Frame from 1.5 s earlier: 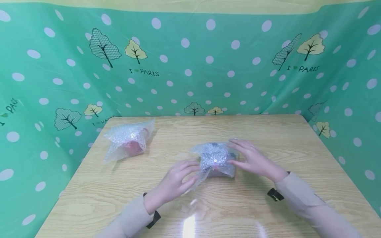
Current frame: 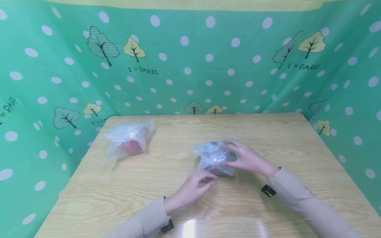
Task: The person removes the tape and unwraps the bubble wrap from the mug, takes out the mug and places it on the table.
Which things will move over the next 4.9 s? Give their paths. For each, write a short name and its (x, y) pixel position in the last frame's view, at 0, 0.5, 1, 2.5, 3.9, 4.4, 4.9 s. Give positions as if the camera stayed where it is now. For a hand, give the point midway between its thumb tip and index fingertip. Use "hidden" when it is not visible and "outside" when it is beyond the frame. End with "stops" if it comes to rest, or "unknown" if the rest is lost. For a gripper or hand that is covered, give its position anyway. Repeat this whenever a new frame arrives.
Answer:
left hand: (214, 182) (212, 180) (212, 176) stops

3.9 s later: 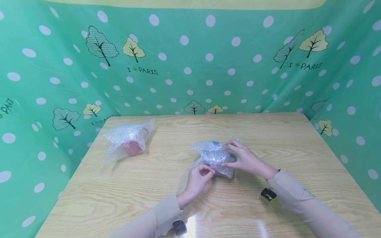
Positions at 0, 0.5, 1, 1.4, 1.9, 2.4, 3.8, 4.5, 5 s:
left hand: (212, 173) (213, 174) (213, 175) (214, 173) (214, 171) (213, 169) (203, 163) (208, 164) (210, 165)

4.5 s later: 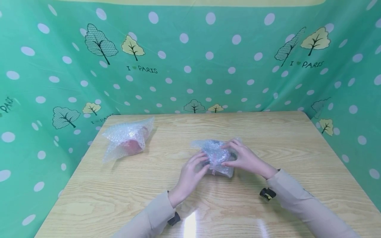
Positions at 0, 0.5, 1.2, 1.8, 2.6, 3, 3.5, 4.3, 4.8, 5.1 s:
clear bubble wrap sheet: (216, 156) (217, 156) (218, 156) (218, 156) (219, 154) (219, 152) (218, 150) (218, 145) stops
right hand: (220, 158) (220, 157) (220, 157) (221, 153) (221, 141) (221, 137) (221, 133) (219, 126) (219, 124) (219, 122)

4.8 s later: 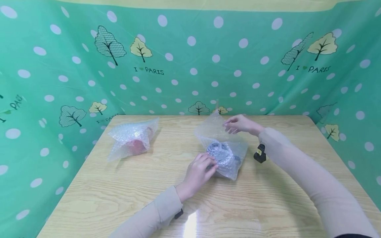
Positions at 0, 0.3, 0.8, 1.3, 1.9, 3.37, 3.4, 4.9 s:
right hand: (223, 126) (223, 125) (223, 124) (224, 123) (228, 121) (230, 137) (230, 138) (222, 154)

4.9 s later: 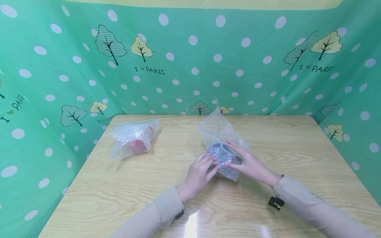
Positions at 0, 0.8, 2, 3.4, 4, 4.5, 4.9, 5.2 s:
left hand: (217, 167) (217, 167) (217, 162) (209, 153) (204, 150) (198, 149) (193, 149) (189, 149)

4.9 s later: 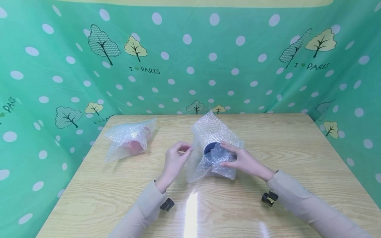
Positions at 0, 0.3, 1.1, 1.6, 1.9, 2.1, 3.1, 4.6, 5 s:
clear bubble wrap sheet: (213, 145) (213, 145) (210, 146) (208, 147) (207, 147) (207, 148) (205, 150) stops
left hand: (189, 149) (185, 149) (177, 150) (173, 151) (171, 152) (170, 153) (167, 157) (164, 158) (159, 154)

